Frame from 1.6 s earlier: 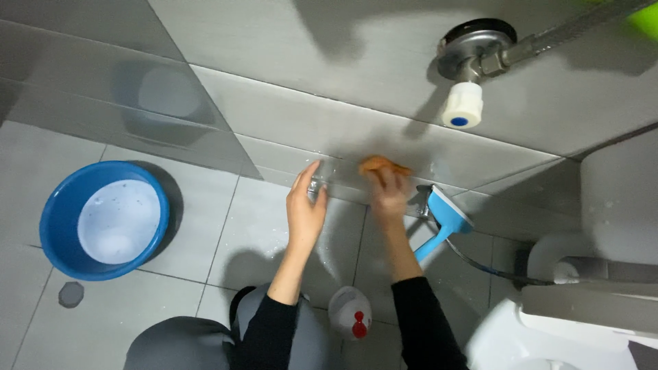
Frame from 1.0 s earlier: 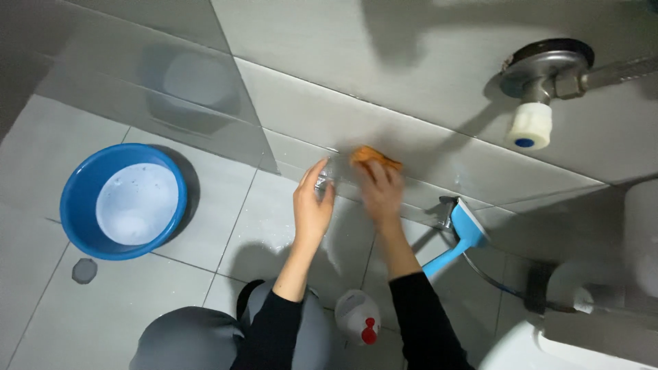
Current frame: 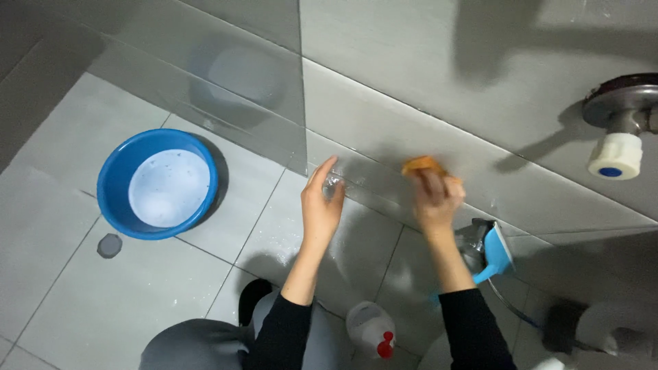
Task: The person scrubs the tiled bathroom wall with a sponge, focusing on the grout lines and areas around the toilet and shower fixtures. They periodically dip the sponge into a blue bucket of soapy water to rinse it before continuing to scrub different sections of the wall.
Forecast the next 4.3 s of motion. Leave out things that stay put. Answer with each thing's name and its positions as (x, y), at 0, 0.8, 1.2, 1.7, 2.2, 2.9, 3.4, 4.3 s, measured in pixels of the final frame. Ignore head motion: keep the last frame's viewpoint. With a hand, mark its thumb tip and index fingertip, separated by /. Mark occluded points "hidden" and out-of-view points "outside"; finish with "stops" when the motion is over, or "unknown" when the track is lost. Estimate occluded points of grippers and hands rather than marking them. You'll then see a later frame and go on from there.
orange sponge with green scouring pad: (425, 168) (414, 151) (368, 113) (374, 112) (349, 130) (346, 140) (363, 152) (325, 147)
left hand: (341, 183)/(335, 157) (332, 170)/(323, 146) (317, 169)/(306, 146) (305, 169)/(296, 149) (300, 169)/(292, 151) (307, 175)/(300, 158) (309, 179)/(303, 162) (305, 180)/(300, 164)
right hand: (420, 182)/(415, 176) (403, 163)/(394, 151) (357, 128)/(347, 113) (363, 128)/(353, 110) (342, 146)/(330, 132) (335, 154)/(327, 142) (356, 167)/(346, 157) (320, 162)/(315, 153)

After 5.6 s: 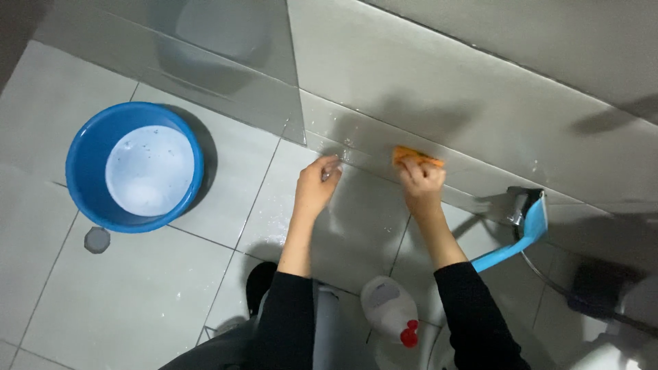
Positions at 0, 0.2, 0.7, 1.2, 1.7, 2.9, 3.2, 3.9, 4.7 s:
orange sponge with green scouring pad: (416, 158) (410, 145) (430, 171) (417, 167) (460, 175) (460, 180) (454, 159) (414, 159) (386, 163)
left hand: (338, 169)/(336, 156) (341, 167)/(338, 155) (351, 174)/(348, 160) (362, 177)/(358, 161) (366, 179)/(363, 163) (371, 182)/(369, 166) (371, 181)/(368, 166) (349, 162)/(349, 149) (332, 172)/(333, 162)
right hand: (405, 170)/(400, 166) (395, 154)/(389, 148) (416, 182)/(413, 177) (403, 179)/(402, 172) (449, 185)/(447, 187) (450, 190)/(448, 184) (439, 171)/(438, 164) (407, 172)/(402, 163) (378, 174)/(379, 170)

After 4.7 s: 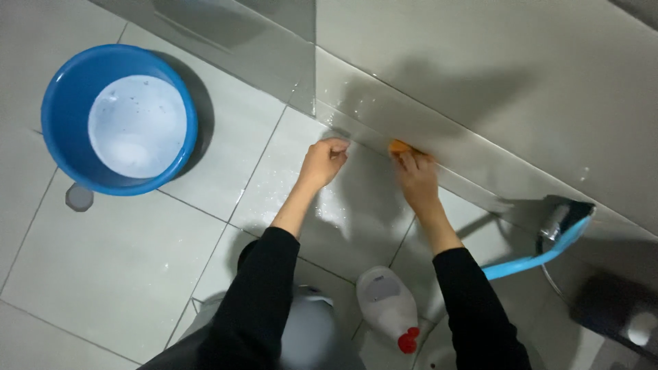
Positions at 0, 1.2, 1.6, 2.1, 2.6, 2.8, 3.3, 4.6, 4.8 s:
orange sponge with green scouring pad: (407, 151) (374, 147) (387, 136) (354, 133) (396, 136) (370, 124) (377, 137) (314, 116) (326, 124)
left hand: (344, 155)/(347, 142) (326, 151)/(328, 139) (331, 146)/(334, 136) (323, 147)/(324, 135) (322, 145)/(323, 134) (320, 144)/(320, 134) (320, 146)/(322, 135) (300, 149)/(300, 139) (301, 149)/(301, 138)
right hand: (396, 162)/(398, 158) (385, 175)/(374, 158) (380, 154)/(373, 142) (358, 154)/(350, 141) (394, 156)/(389, 147) (371, 145)/(361, 131) (383, 157)/(372, 147) (319, 131)/(308, 115) (333, 143)/(331, 135)

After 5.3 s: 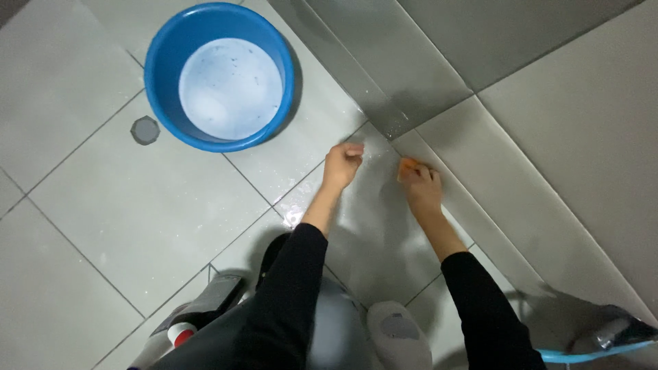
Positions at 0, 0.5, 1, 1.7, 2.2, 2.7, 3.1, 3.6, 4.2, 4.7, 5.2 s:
orange sponge with green scouring pad: (410, 170) (351, 142) (279, 115) (237, 73) (237, 67) (231, 92) (238, 96) (247, 115) (253, 111) (224, 134) (234, 143)
left hand: (358, 158)/(362, 146) (299, 116)/(304, 107) (241, 106)/(243, 98) (212, 112)/(204, 104) (218, 108)/(202, 99) (224, 117)/(210, 107) (226, 126)/(216, 117) (234, 142)/(225, 137) (228, 152)/(223, 147) (224, 149)/(223, 147) (206, 131)/(211, 130)
right hand: (410, 187)/(410, 175) (360, 143)/(355, 139) (288, 111)/(285, 104) (240, 74)/(238, 65) (240, 83)/(229, 58) (224, 95)/(229, 90) (232, 97)/(240, 91) (240, 117)/(245, 110) (255, 113)/(257, 99) (219, 139)/(215, 130) (235, 137)/(230, 130)

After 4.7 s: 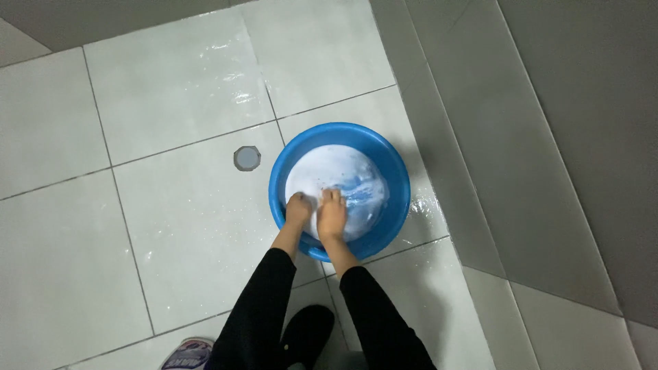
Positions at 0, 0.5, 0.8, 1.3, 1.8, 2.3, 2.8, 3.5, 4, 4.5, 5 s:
orange sponge with green scouring pad: (329, 197) (321, 198) (331, 189) (360, 166) hidden hidden hidden hidden hidden hidden hidden
left hand: (307, 199)/(305, 196) (303, 180)/(307, 179) (304, 160)/(311, 168) (326, 134)/(334, 137) outside unknown
right hand: (322, 200)/(323, 190) (324, 194)/(322, 185) (339, 183)/(332, 175) (379, 161)/(360, 146) unknown

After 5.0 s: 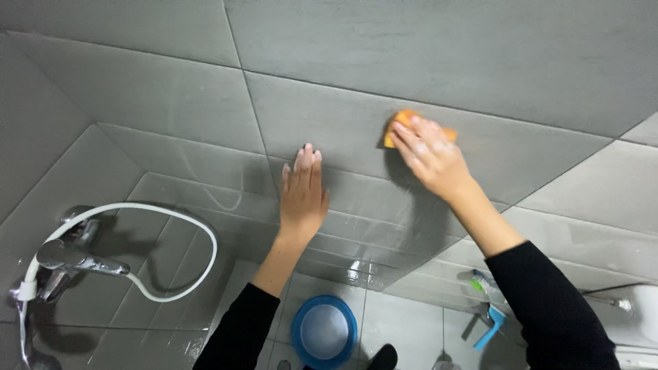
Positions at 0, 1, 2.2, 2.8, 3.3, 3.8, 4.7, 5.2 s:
orange sponge with green scouring pad: (416, 132) (367, 153) (498, 194) (493, 184) (505, 165) (487, 183) (479, 147) (423, 169)
left hand: (325, 191)/(317, 153) (344, 191)/(332, 153) (429, 204)/(440, 176) (430, 204)/(439, 177) (426, 200)/(435, 173) (409, 190)/(419, 165) (372, 184)/(374, 157) (347, 177)/(345, 150)
right hand: (405, 151)/(394, 133) (367, 173)/(351, 157) (497, 213)/(480, 196) (490, 199)/(474, 186) (494, 182)/(481, 167) (479, 198)/(464, 183) (467, 166)/(457, 146) (420, 186)/(407, 171)

